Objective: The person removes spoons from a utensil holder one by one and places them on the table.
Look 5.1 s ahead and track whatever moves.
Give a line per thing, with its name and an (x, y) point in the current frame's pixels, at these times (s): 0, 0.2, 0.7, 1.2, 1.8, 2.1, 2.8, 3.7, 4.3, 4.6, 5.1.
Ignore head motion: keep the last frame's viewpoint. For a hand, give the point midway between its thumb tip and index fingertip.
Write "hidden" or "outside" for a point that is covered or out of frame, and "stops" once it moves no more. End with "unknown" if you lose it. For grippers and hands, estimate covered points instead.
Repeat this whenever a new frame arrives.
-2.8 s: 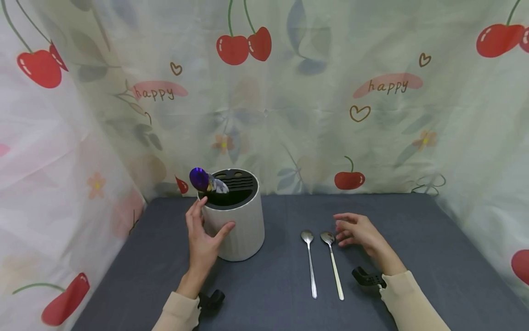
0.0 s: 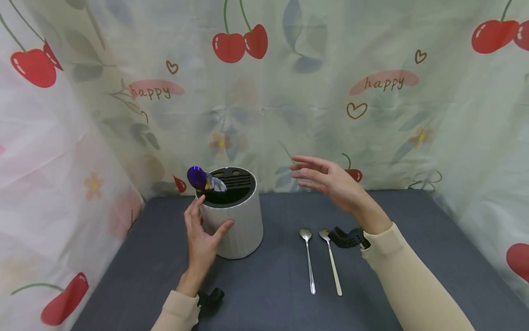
white-handled steel spoon: (219, 186) (219, 186) (219, 186) (219, 186) (219, 186) (219, 186) (218, 187) (220, 191) (238, 184) (243, 184) (254, 184)
right hand: (296, 164) (292, 164) (278, 167) (254, 169) (232, 172) (224, 174) (218, 181) (223, 186) (243, 179) (250, 175) (272, 164)

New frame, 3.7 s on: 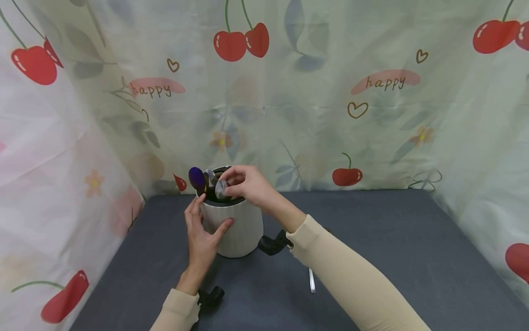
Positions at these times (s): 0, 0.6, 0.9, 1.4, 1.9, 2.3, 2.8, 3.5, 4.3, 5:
white-handled steel spoon: (221, 189) (239, 183) (244, 183) (255, 183) (267, 182) (282, 179) (307, 183) (325, 190) (347, 201) (353, 240)
right hand: (224, 185) (244, 177) (251, 174) (273, 162) (298, 165) (315, 164) (338, 165) (350, 173) (360, 174) (344, 205)

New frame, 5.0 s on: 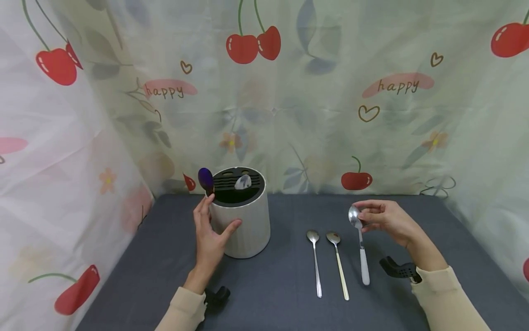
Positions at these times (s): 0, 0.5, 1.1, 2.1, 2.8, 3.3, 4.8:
white-handled steel spoon: (361, 245) (366, 255) (362, 261) (362, 262) (362, 262) (364, 269) (364, 269)
right hand: (353, 209) (353, 219) (352, 228) (350, 233) (351, 234) (355, 232) (332, 186)

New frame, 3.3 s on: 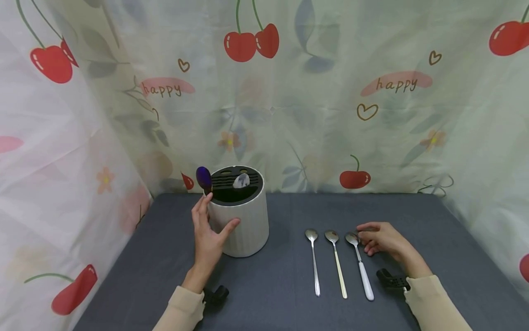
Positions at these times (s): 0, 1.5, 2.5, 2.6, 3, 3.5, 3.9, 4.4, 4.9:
right hand: (354, 230) (330, 184) (291, 171) (287, 169) (273, 166) (255, 168) (245, 172) (240, 183) (237, 186)

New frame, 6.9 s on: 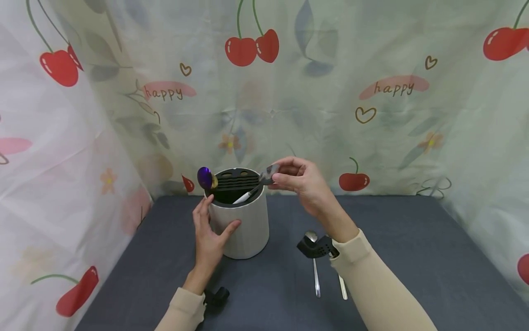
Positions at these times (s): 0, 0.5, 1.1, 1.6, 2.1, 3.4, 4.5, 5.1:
white-handled steel spoon: (256, 188) (268, 181) (291, 172) (310, 185) (329, 192) (366, 216) (384, 254) (381, 261)
right hand: (272, 173) (289, 162) (318, 153) (334, 165) (348, 171) (366, 184) (368, 219) (366, 227)

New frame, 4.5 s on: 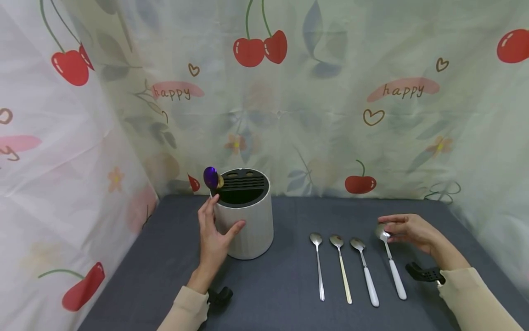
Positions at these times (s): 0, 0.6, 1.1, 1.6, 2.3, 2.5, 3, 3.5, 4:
right hand: (374, 222) (372, 230) (372, 233) (374, 235) (375, 236) (375, 236) (376, 234) (378, 214) (362, 198)

